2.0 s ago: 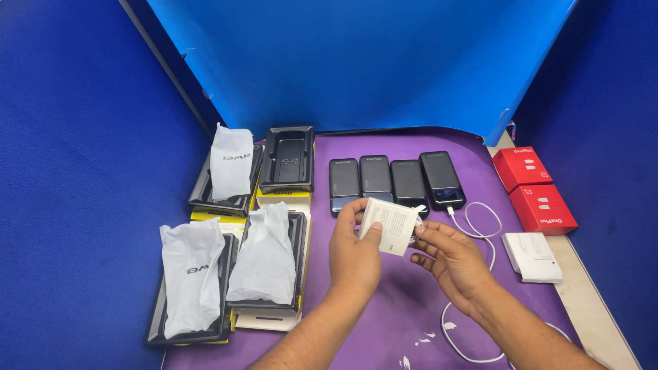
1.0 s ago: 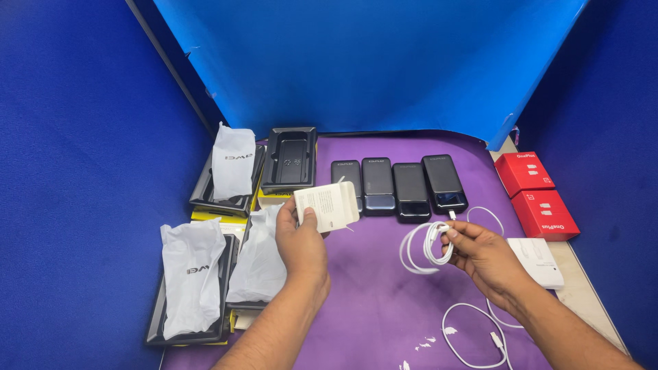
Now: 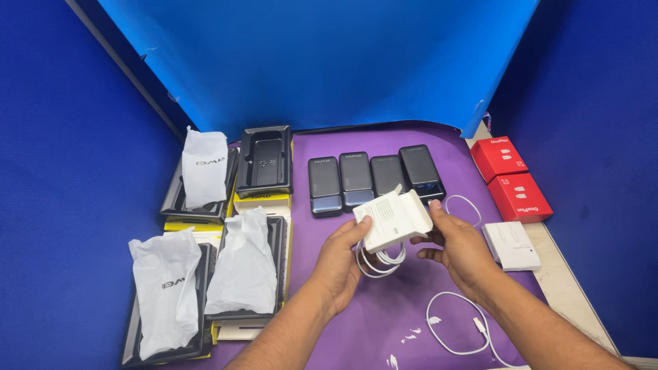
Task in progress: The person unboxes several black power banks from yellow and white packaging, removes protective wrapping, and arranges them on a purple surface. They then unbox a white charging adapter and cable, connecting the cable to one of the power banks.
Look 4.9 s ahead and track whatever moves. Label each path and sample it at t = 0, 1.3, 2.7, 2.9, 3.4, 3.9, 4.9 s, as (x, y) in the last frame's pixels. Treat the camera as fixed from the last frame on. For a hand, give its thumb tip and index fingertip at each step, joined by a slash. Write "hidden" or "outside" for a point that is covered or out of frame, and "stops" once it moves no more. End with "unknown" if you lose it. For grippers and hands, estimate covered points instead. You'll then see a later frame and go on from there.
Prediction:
small white cable box: (393, 220) (393, 217) (525, 242) stops
white charging cable: (378, 261) (377, 261) (385, 257) (375, 237) (374, 227) (387, 223) (384, 201)
left hand: (366, 219)/(380, 219) (362, 209)/(377, 222) (381, 234)/(386, 224) (366, 218)/(370, 207) (367, 215)/(361, 198) (339, 228)/(338, 220) (307, 225)/(299, 241)
right hand: (432, 206)/(411, 220) (432, 231)/(417, 216) (545, 260)/(544, 262) (562, 256)/(570, 261) (394, 213)/(388, 214) (392, 211)/(385, 205) (460, 180)/(464, 175)

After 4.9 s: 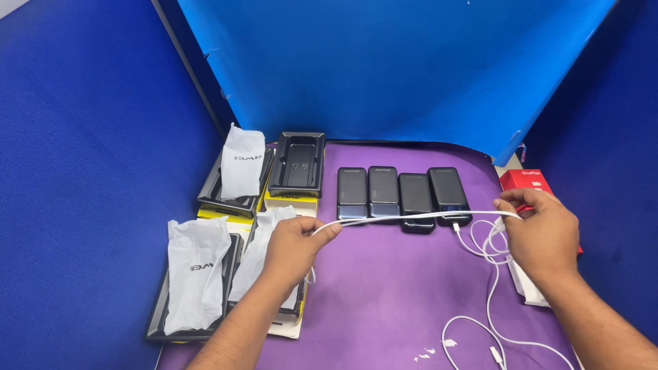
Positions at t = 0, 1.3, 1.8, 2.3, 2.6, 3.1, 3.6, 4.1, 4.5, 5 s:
white charging cable: (416, 216) (379, 225) (356, 181) (416, 171) (439, 169) (420, 186) (414, 262) (393, 251) (419, 271) (374, 278)
left hand: (341, 229)/(329, 244) (273, 158)/(290, 152) (309, 156)/(324, 145) (360, 184)/(370, 185) (382, 197)/(391, 206) (398, 216)/(396, 194) (411, 232)/(414, 234) (459, 326)/(456, 320) (378, 207)/(380, 232) (373, 211)/(384, 205)
right hand: (494, 206)/(499, 201) (459, 222)/(447, 230) (434, 182)/(428, 171) (478, 150)/(458, 166) (520, 122)/(495, 138) (481, 154)/(458, 160) (450, 247)/(427, 264) (398, 232)/(386, 243) (406, 223)/(392, 253) (372, 292)/(361, 298)

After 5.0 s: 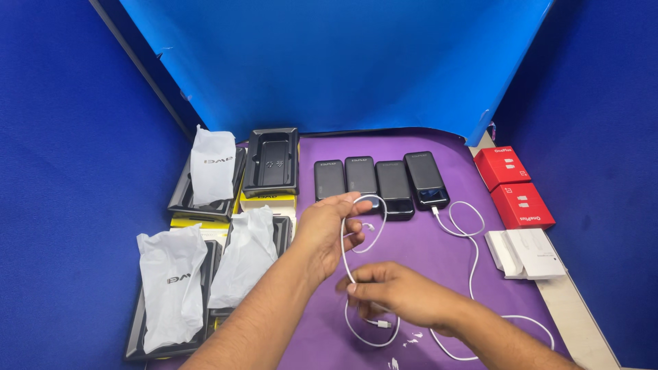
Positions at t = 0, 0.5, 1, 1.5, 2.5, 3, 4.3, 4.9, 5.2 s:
white charging cable: (355, 269) (385, 245) (393, 231) (404, 251) (386, 277) (386, 276) (377, 279) (387, 232) (433, 252)
left hand: (348, 202)/(359, 195) (371, 207)/(388, 198) (383, 200)/(395, 213) (362, 182)/(350, 179) (371, 228)/(342, 202) (343, 216)/(352, 219) (351, 215)/(360, 214) (391, 241)/(407, 234) (432, 292)/(444, 286)
right hand: (352, 284)/(342, 292) (434, 174)/(412, 180) (427, 194)/(416, 192) (425, 208)/(413, 206) (404, 218)/(393, 225) (418, 253)/(405, 258) (381, 283)/(371, 291) (417, 213)/(388, 210) (411, 196)/(397, 199)

